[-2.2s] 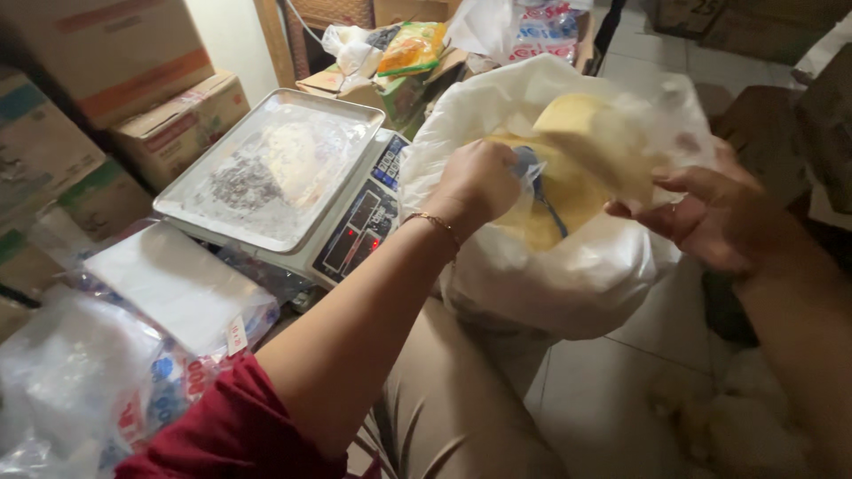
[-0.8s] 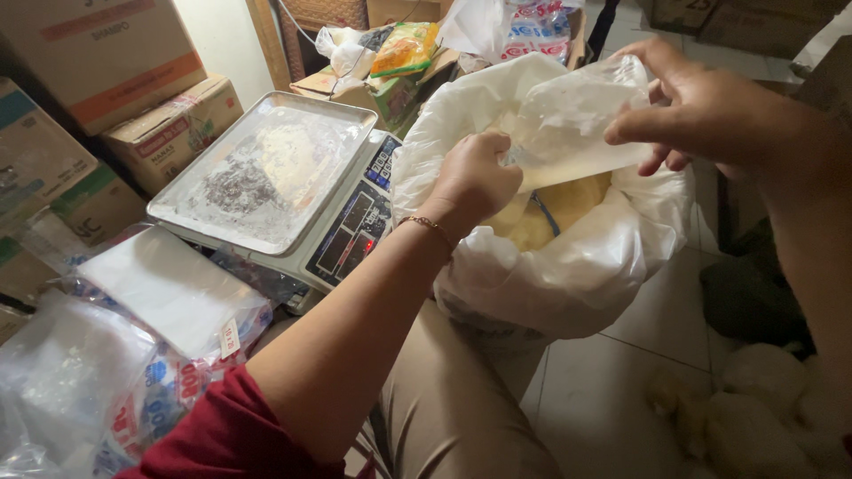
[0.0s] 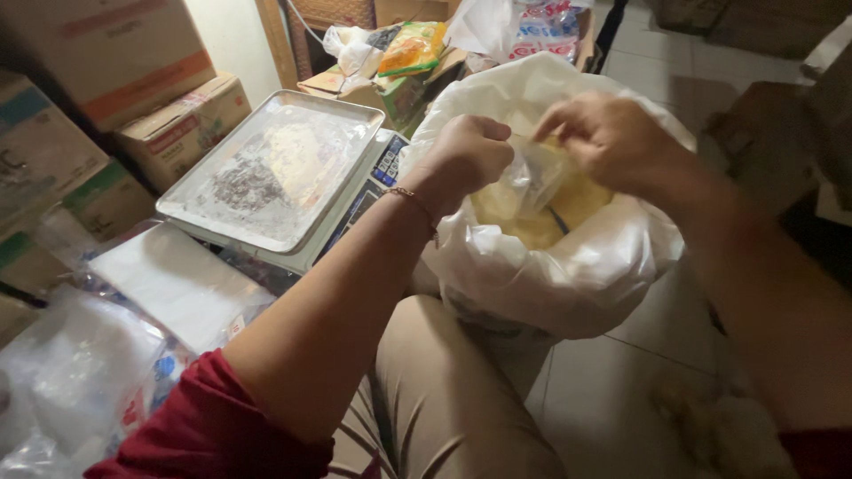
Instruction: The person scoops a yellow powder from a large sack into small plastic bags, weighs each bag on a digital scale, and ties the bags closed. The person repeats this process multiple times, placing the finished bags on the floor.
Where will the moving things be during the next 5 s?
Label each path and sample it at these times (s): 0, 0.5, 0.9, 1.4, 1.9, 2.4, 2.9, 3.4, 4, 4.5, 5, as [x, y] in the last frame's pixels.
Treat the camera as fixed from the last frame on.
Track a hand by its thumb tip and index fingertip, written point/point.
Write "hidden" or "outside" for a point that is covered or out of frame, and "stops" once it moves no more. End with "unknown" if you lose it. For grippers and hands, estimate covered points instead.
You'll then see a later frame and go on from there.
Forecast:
small clear plastic bag of yellow powder: [526, 180] [515, 188] [527, 157] [547, 110] [573, 101] [571, 111] [558, 112] [516, 106] [286, 170] [224, 190] [242, 200]
left hand: [511, 152]/[510, 144] [502, 156]/[512, 154] [489, 122]/[480, 109] [491, 136]/[523, 155] [598, 159]/[532, 78] [545, 207]/[531, 210] [511, 127]/[547, 149] [482, 85]/[522, 128] [319, 215]/[296, 166] [249, 222]/[211, 177] [224, 219]/[217, 182]
right hand: [575, 150]/[551, 140] [535, 183]/[526, 172] [546, 93]/[555, 122] outside/[612, 17] outside/[630, 14] outside/[664, 25] outside/[651, 25] outside/[596, 3] [338, 89]/[336, 122] [281, 149]/[273, 172] [290, 170]/[287, 189]

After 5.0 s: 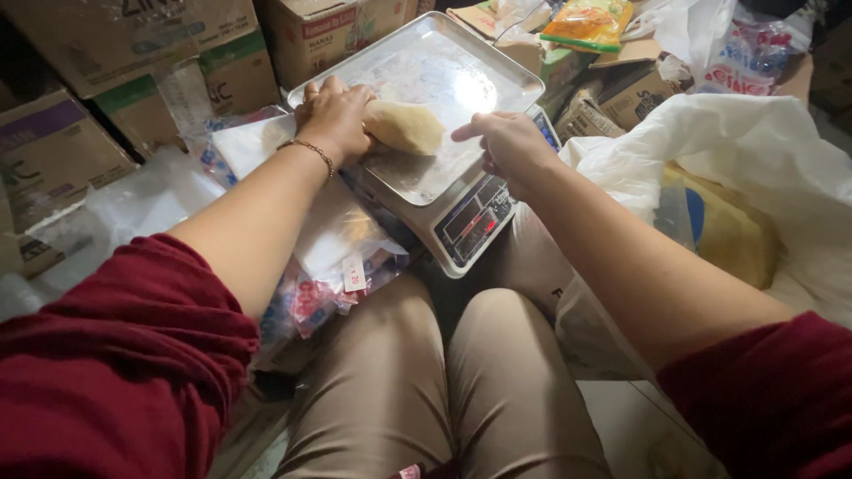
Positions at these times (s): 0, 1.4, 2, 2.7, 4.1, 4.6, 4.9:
small clear plastic bag of yellow powder: [403, 128] [433, 136] [433, 136] [433, 136] [433, 136] [404, 135] [406, 131]
blue plastic scoop: [694, 217] [697, 221] [723, 207] [708, 213] [728, 146] [569, 159] [539, 195]
left hand: [368, 138]/[375, 96] [611, 288]/[628, 299] [463, 315]/[483, 291] [458, 308]/[473, 285] [484, 210]/[509, 181] [480, 163]/[481, 167] [476, 183]/[475, 175]
right hand: [472, 116]/[457, 134] [693, 264]/[711, 260] [727, 249]/[721, 249] [714, 228]/[700, 230] [779, 189]/[726, 184] [590, 205]/[564, 203] [562, 233]/[546, 237]

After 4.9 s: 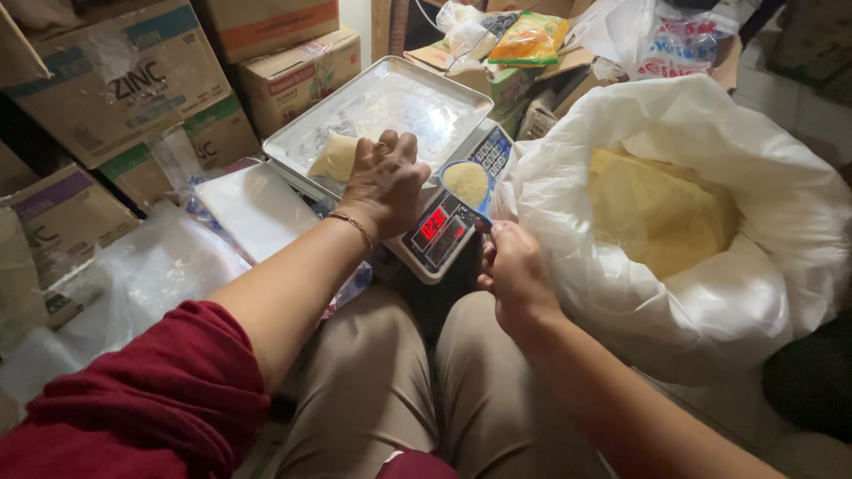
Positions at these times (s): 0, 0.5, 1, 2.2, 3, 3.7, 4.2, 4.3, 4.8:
small clear plastic bag of yellow powder: [339, 157] [338, 160] [359, 162] stops
blue plastic scoop: [470, 194] [448, 187] [424, 157] [469, 172] [468, 179] [441, 169] [459, 175] [465, 176] [623, 136]
left hand: [416, 193]/[416, 187] [425, 184]/[431, 155] [393, 275]/[397, 235] [406, 310]/[411, 279] [405, 309]/[411, 280] [405, 309]/[409, 284] stops
right hand: [498, 225]/[483, 231] [481, 208]/[474, 226] [457, 160]/[446, 173] [505, 202]/[486, 204] [503, 206]/[484, 210] [471, 184]/[466, 207] [486, 188]/[471, 199] [496, 189]/[478, 196] [670, 166]/[637, 170]

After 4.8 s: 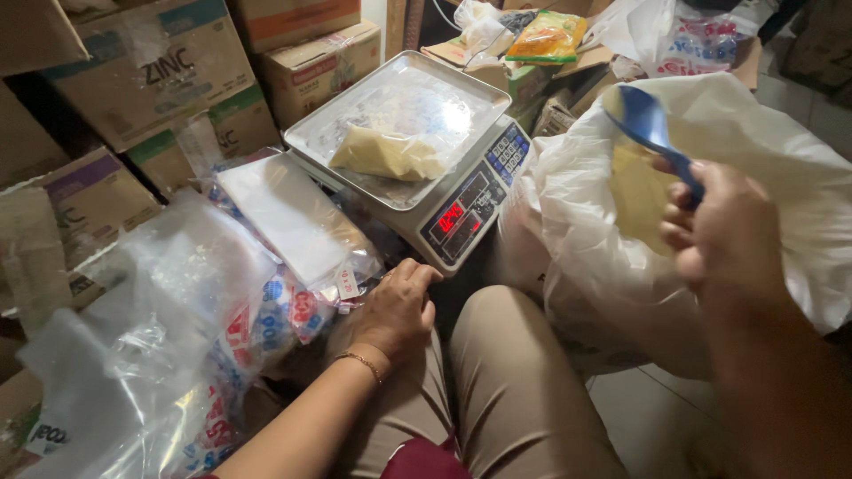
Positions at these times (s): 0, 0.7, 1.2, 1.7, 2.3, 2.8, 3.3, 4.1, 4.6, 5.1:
small clear plastic bag of yellow powder: [389, 152] [389, 152] [375, 146] [420, 108] [430, 222] [378, 311] [356, 319] [353, 309] [351, 330] [356, 318]
blue plastic scoop: [652, 133] [682, 230] stops
left hand: [429, 301]/[435, 279] [443, 233]/[441, 209] [445, 172]/[439, 160] [411, 91]/[410, 95] [413, 152]/[411, 155] [338, 253]/[340, 254] [338, 260]/[342, 265] [325, 255]/[326, 264] [335, 256]/[338, 263] [339, 265]/[342, 267]
right hand: [699, 164]/[665, 167] [712, 210]/[725, 201] [511, 244]/[500, 229] [517, 268]/[504, 261] [489, 180]/[472, 158] [425, 262]/[430, 265] [364, 277]/[365, 237] [403, 266]/[409, 265] [399, 323]/[386, 304] [422, 268]/[404, 280]

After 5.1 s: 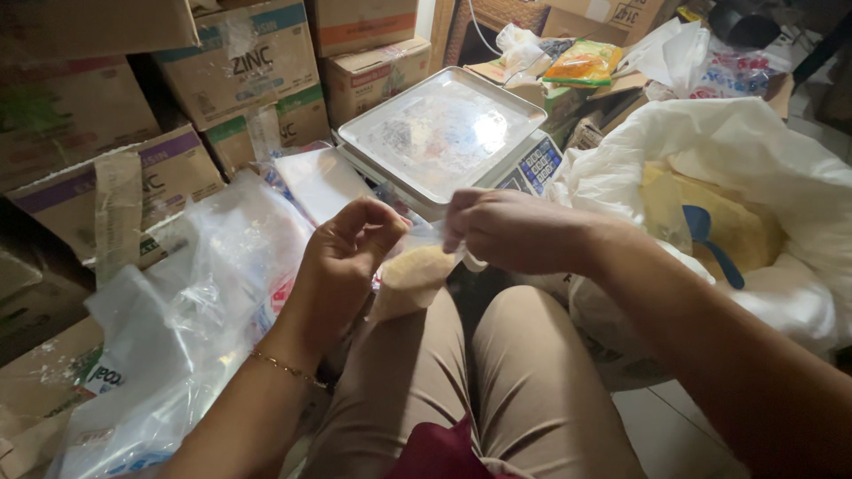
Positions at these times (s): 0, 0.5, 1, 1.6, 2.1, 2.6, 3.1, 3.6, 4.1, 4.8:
small clear plastic bag of yellow powder: [413, 273] [419, 267] [415, 264] [414, 266] [423, 271] [425, 266] [420, 279] [407, 299] [411, 293] [418, 281]
left hand: [399, 229]/[402, 231] [404, 222]/[408, 227] [387, 209]/[390, 214] [385, 212]/[385, 216] [397, 215]/[401, 221] [392, 212]/[394, 216] [366, 209]/[371, 212] [420, 307]/[426, 266] [444, 285]/[444, 277] [449, 283]/[449, 268]
right hand: [472, 238]/[452, 250] [485, 245]/[458, 233] [465, 246]/[449, 256] [453, 251]/[442, 265] [450, 226]/[450, 234] [483, 267]/[468, 218] [430, 246]/[434, 249] [412, 267]/[415, 269] [425, 229]/[417, 226] [452, 185]/[434, 172]

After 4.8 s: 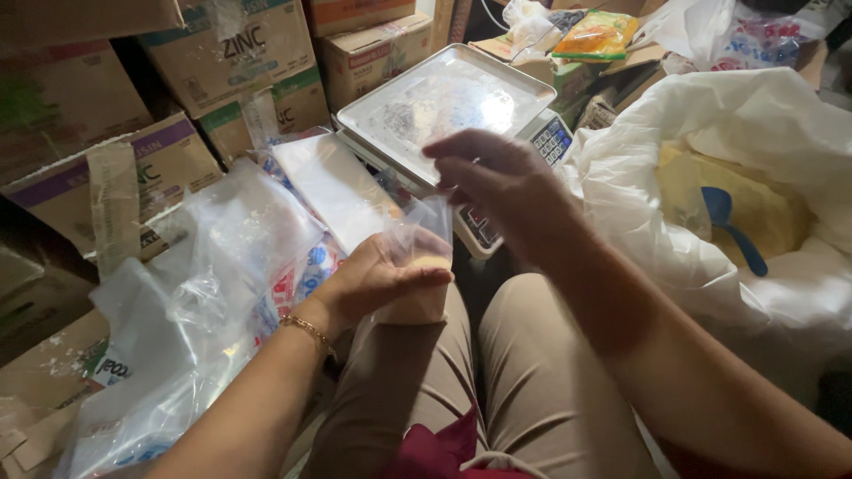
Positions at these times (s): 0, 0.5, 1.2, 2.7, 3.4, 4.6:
small clear plastic bag of yellow powder: [415, 273] [413, 287] [421, 284] [494, 288] [462, 320] [460, 279]
left hand: [447, 275]/[448, 258] [445, 279]/[442, 243] [447, 257]/[455, 267] [505, 245]/[526, 245] [454, 280]/[464, 289] [464, 230]/[474, 256]
right hand: [448, 171]/[429, 157] [407, 242]/[404, 227] [447, 218]/[448, 220] [486, 259]/[463, 253] [442, 306]/[441, 291] [434, 259]/[435, 252]

